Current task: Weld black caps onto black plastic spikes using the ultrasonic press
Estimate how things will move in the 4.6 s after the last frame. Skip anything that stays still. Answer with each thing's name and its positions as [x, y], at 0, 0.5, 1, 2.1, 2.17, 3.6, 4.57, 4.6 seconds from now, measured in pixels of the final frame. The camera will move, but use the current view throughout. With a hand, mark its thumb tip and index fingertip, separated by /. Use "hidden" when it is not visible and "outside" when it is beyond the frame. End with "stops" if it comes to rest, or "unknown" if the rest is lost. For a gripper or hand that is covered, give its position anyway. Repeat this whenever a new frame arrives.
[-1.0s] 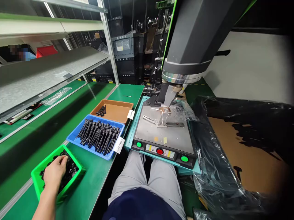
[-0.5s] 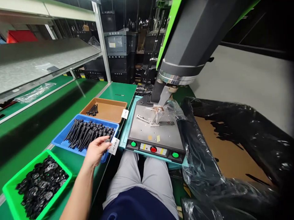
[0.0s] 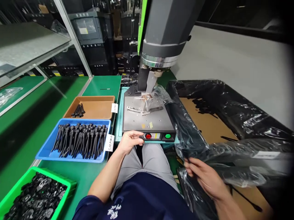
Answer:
black plastic spike: hidden [147, 144] [152, 144] [168, 126] [167, 125] [153, 94] [151, 98] [151, 98]
small black cap: [142, 137] [141, 140] [146, 140] [158, 118] [158, 116] [149, 95] stops
left hand: [143, 140]/[142, 134] [142, 142]/[143, 137] [144, 141]/[148, 136] [145, 115]/[141, 113] [143, 111]/[139, 111] [150, 102]/[141, 96] [150, 105]/[141, 98] [150, 105]/[141, 98]

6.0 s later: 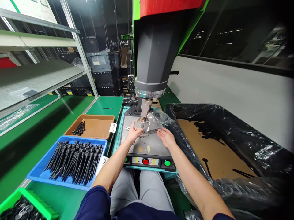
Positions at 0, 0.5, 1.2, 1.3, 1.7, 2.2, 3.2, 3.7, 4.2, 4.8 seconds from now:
black plastic spike: [144, 123] [144, 123] [144, 123] [144, 123] [144, 123] [144, 123] [146, 119] [149, 124] [158, 146] [126, 159]
small black cap: [145, 119] [145, 119] hidden hidden hidden hidden [146, 119] [149, 123] [156, 142] [135, 148]
left hand: [144, 129]/[134, 122] [125, 153]/[117, 144] [124, 159]/[119, 148] [124, 159]/[119, 148] [125, 147]/[123, 143] [141, 128]/[137, 125] [145, 124]/[139, 118] [145, 126]/[138, 120] unknown
right hand: [160, 131]/[162, 128] [170, 159]/[174, 152] [168, 163]/[175, 154] [168, 163]/[176, 154] [168, 162]/[176, 155] [172, 160]/[176, 155] [144, 120]/[144, 117] [147, 125]/[149, 123] [152, 144]/[154, 138] [146, 151]/[148, 141]

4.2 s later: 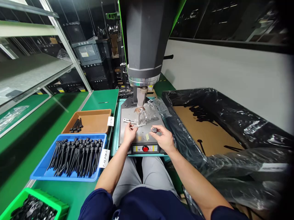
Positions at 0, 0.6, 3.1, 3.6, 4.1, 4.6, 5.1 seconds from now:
black plastic spike: [156, 133] [132, 142] hidden hidden hidden hidden hidden
black plastic spike: hidden hidden hidden hidden [204, 176] [144, 157] [142, 156]
small black cap: [154, 130] [137, 135] hidden hidden hidden hidden hidden
right hand: [150, 132]/[152, 127] [145, 140]/[146, 130] unknown

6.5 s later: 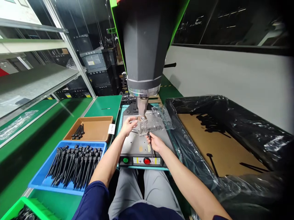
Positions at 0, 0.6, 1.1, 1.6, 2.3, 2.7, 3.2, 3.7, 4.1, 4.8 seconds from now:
black plastic spike: [151, 145] [149, 127] [143, 120] [142, 121] [140, 123] stops
small black cap: [149, 134] [148, 125] [143, 118] stops
left hand: [138, 121]/[136, 119] [139, 123]/[136, 117] [138, 122]/[135, 116] [137, 121]/[134, 115] [139, 124]/[136, 117] [140, 124]/[136, 118] [140, 125]/[136, 119] [137, 128]/[132, 118] [125, 150]/[120, 143] [124, 159]/[120, 149]
right hand: [148, 132]/[148, 134] [147, 127]/[148, 123] [143, 120]/[143, 117] unknown

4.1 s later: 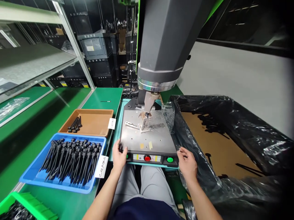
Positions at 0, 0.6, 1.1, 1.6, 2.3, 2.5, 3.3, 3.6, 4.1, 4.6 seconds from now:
black plastic spike: [146, 120] [146, 120] [146, 120] [146, 120] [146, 120] [146, 120] [150, 120] [153, 150] [160, 153] [149, 163]
small black cap: [147, 115] [147, 115] [147, 115] [147, 115] [147, 115] [147, 115] [150, 117] [157, 137] [157, 146] [153, 153]
clear plastic film: [158, 119] [158, 119] [158, 119] [158, 119] [156, 120] [154, 120] [155, 121] [154, 123] [156, 127] [156, 127]
left hand: [125, 146]/[120, 139] [124, 155]/[119, 145] [122, 151]/[120, 145] [137, 126]/[135, 122] [142, 123]/[140, 117] [141, 123]/[140, 114] [141, 122]/[138, 111] [139, 126]/[137, 114] [130, 128]/[126, 121] [149, 164]/[148, 160]
right hand: [177, 151]/[178, 147] [171, 159]/[177, 152] [171, 160]/[178, 151] [175, 158]/[177, 152] [143, 134]/[142, 130] [150, 124]/[152, 119] [149, 117]/[150, 115] [158, 136]/[157, 135] [153, 149]/[153, 141] [148, 156]/[150, 145]

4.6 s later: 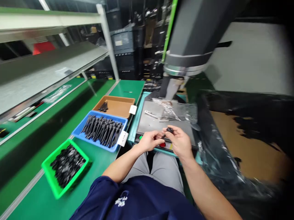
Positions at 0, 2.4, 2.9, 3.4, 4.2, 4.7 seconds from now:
small black cap: hidden hidden [98, 133] [156, 139] [164, 146] [163, 145]
left hand: [165, 141]/[164, 139] [72, 157]/[70, 159] [100, 132]/[99, 131] [155, 142]/[154, 136] [163, 148]/[163, 143] [162, 142]/[162, 141]

